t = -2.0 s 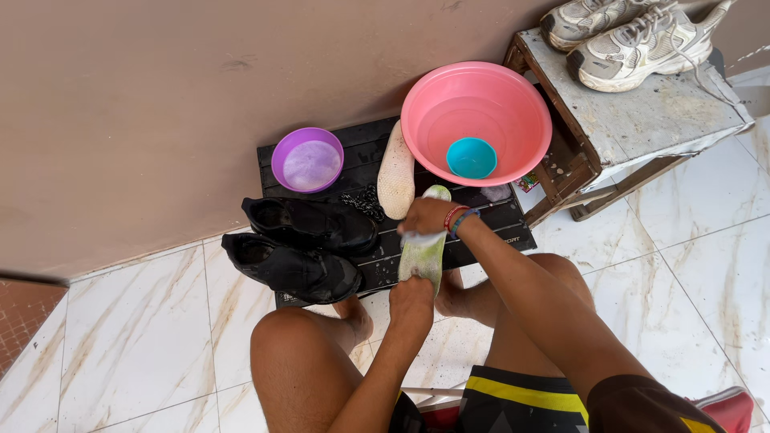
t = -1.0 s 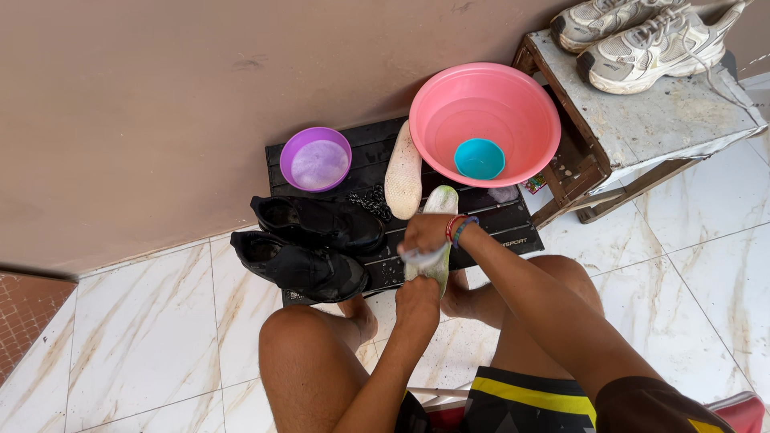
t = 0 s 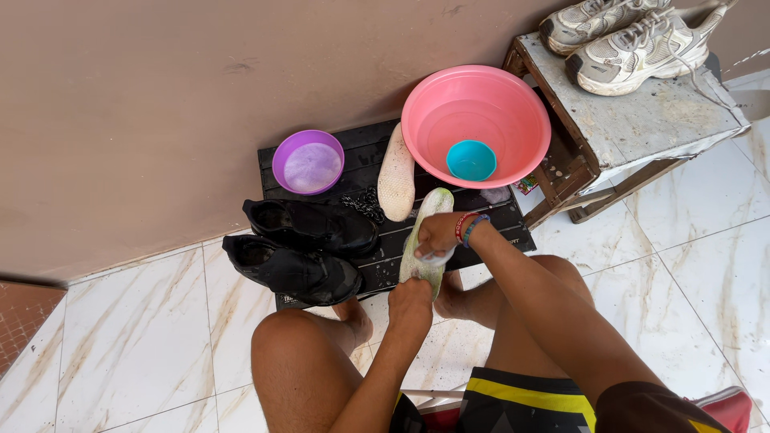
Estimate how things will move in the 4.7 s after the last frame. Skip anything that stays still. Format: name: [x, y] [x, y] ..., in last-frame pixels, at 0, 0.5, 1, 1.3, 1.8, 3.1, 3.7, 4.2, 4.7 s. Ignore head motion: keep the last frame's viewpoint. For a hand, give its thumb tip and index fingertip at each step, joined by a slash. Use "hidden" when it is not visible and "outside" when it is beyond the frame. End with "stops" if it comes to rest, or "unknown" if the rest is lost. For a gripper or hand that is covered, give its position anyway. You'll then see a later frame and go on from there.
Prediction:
small white scrub brush: [433, 251] [438, 253] [435, 249] [434, 201] [429, 201] [415, 243] [417, 206] stops
left hand: [418, 297]/[419, 298] [420, 296]/[420, 296] [420, 296]/[420, 296] [421, 296]/[419, 295] [415, 302]/[417, 302] [443, 311]/[426, 274] stops
right hand: [417, 257]/[430, 259] [426, 261]/[437, 263] [422, 253]/[433, 257] [423, 202]/[432, 202] [419, 202]/[430, 204] [399, 241]/[409, 244] [404, 207]/[413, 207] stops

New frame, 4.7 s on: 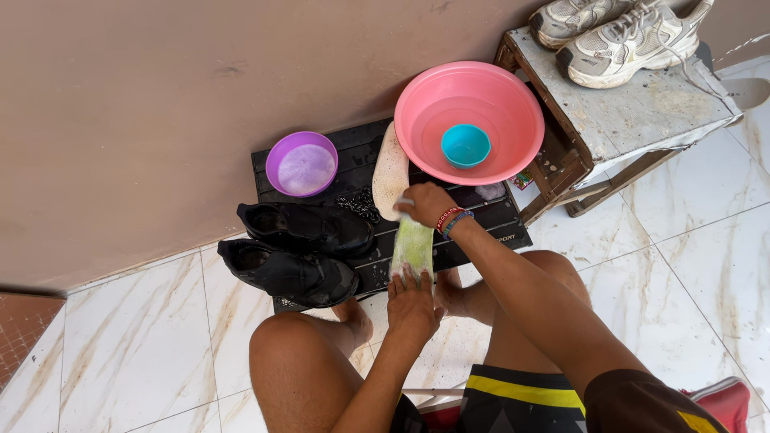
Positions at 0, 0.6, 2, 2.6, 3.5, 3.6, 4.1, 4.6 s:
small white scrub brush: [409, 206] [415, 186] [433, 196] [418, 208] [413, 233] [416, 245] [412, 209] [413, 216]
left hand: [441, 310]/[422, 273] [442, 311]/[422, 272] [442, 309]/[423, 272] [441, 310]/[422, 274] [440, 307]/[423, 268] [440, 306]/[423, 267] [432, 310]/[412, 282] [423, 310]/[401, 284]
right hand: [396, 205]/[403, 203] [400, 193]/[408, 191] [423, 199]/[435, 196] [405, 212]/[413, 215] [397, 233]/[409, 235] [401, 244]/[411, 245] [401, 210]/[409, 205] [401, 221]/[411, 219]

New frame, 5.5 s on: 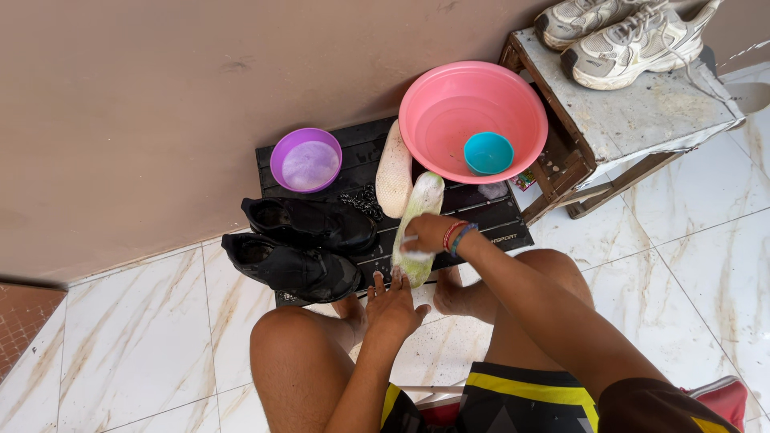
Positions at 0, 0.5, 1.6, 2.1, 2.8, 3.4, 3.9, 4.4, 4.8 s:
small white scrub brush: [415, 247] [413, 257] [423, 264] [424, 265] [436, 220] [420, 205] [414, 189] [425, 205] [420, 217]
left hand: [427, 307]/[403, 279] [417, 299]/[399, 282] [395, 282]/[400, 262] [395, 284]/[401, 267] [412, 286]/[410, 263] [381, 264]/[386, 263] [369, 263]/[370, 260] [389, 264]/[381, 256] [405, 270]/[388, 252]
right hand: [402, 247]/[410, 247] [400, 260]/[417, 260] [412, 272]/[423, 269] [412, 273]/[423, 272] [425, 213]/[437, 222] [416, 191]/[426, 207] [417, 172]/[422, 193] [417, 212]/[431, 215] [411, 220]/[421, 221]

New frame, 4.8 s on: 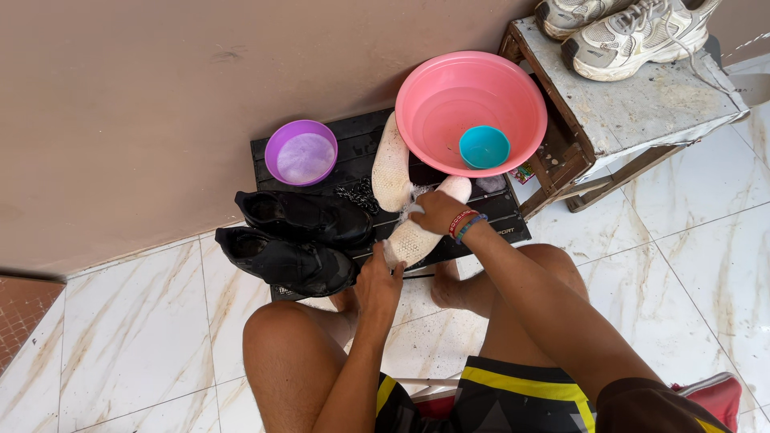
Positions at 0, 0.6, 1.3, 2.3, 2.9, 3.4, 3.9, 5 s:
small white scrub brush: [416, 210] [400, 248] [405, 253] [393, 245] [415, 248] [407, 257] [395, 247] [408, 251]
left hand: [401, 264]/[384, 246] [399, 265]/[382, 243] [398, 266]/[383, 245] [397, 266]/[381, 244] [398, 265]/[380, 244] [396, 267]/[379, 244] [395, 270]/[381, 246] [385, 264]/[381, 247]
right hand: [407, 214]/[418, 215] [392, 247]/[402, 246] [397, 258]/[403, 253] [383, 243]/[397, 244] [407, 253]/[409, 247] [400, 264]/[416, 265] [388, 245]/[393, 246] [401, 251]/[403, 247]

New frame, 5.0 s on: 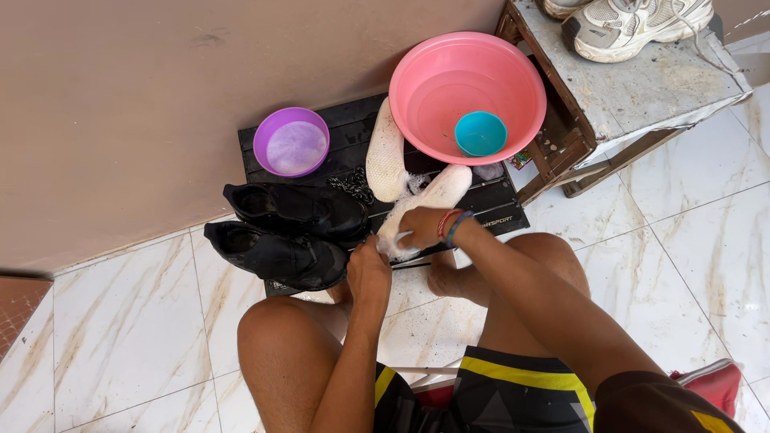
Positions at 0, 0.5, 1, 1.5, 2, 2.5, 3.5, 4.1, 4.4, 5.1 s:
small white scrub brush: [404, 243] [426, 227] [428, 215] [419, 227] [402, 240] [392, 236] [381, 248] [392, 227] [393, 238] [433, 194]
left hand: [381, 256]/[376, 239] [380, 256]/[374, 236] [380, 255]/[376, 236] [389, 253]/[390, 249] [416, 281]/[397, 259] [428, 298]/[400, 262] [436, 305]/[406, 267] [437, 305]/[406, 266] [438, 304]/[405, 265] [425, 278]/[410, 251]
right hand: [398, 243]/[399, 238] [419, 230]/[417, 226] [420, 220]/[424, 212] [413, 230]/[410, 223] [395, 244]/[397, 238] [385, 237]/[393, 234] [374, 253]/[368, 247] [384, 229]/[385, 224] [386, 246]/[386, 241] [426, 200]/[433, 192]

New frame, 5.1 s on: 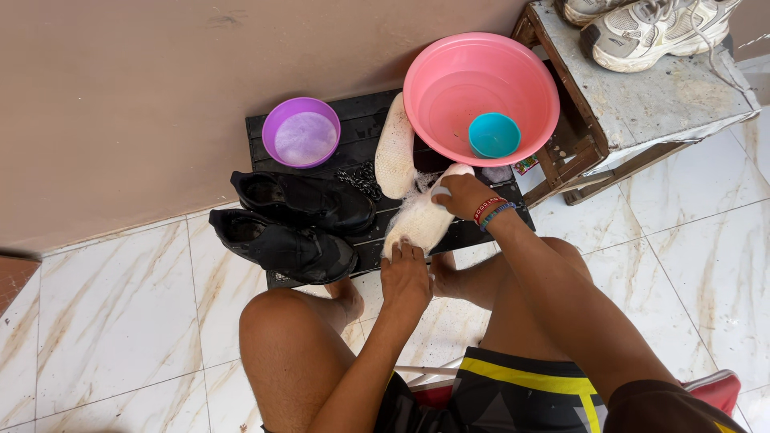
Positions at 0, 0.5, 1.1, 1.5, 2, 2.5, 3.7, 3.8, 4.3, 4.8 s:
green and cream insole: [427, 216] [412, 223] stops
small white scrub brush: [442, 194] [429, 196] [414, 225] [405, 225] [412, 222] [427, 198] [405, 199] [420, 181] [423, 178] [423, 192]
left hand: [429, 277]/[415, 249] [427, 285]/[409, 252] [431, 284]/[412, 249] [433, 289]/[412, 248] [428, 279]/[412, 248] [419, 262]/[415, 250] [440, 290]/[412, 248] stops
right hand: [435, 199]/[441, 191] [421, 201]/[427, 194] [406, 231]/[404, 225] [397, 229]/[398, 225] [404, 228]/[407, 224] [419, 203]/[425, 199] [400, 203]/[406, 200] [410, 182]/[418, 177] [414, 181]/[422, 180] [414, 195]/[420, 196]

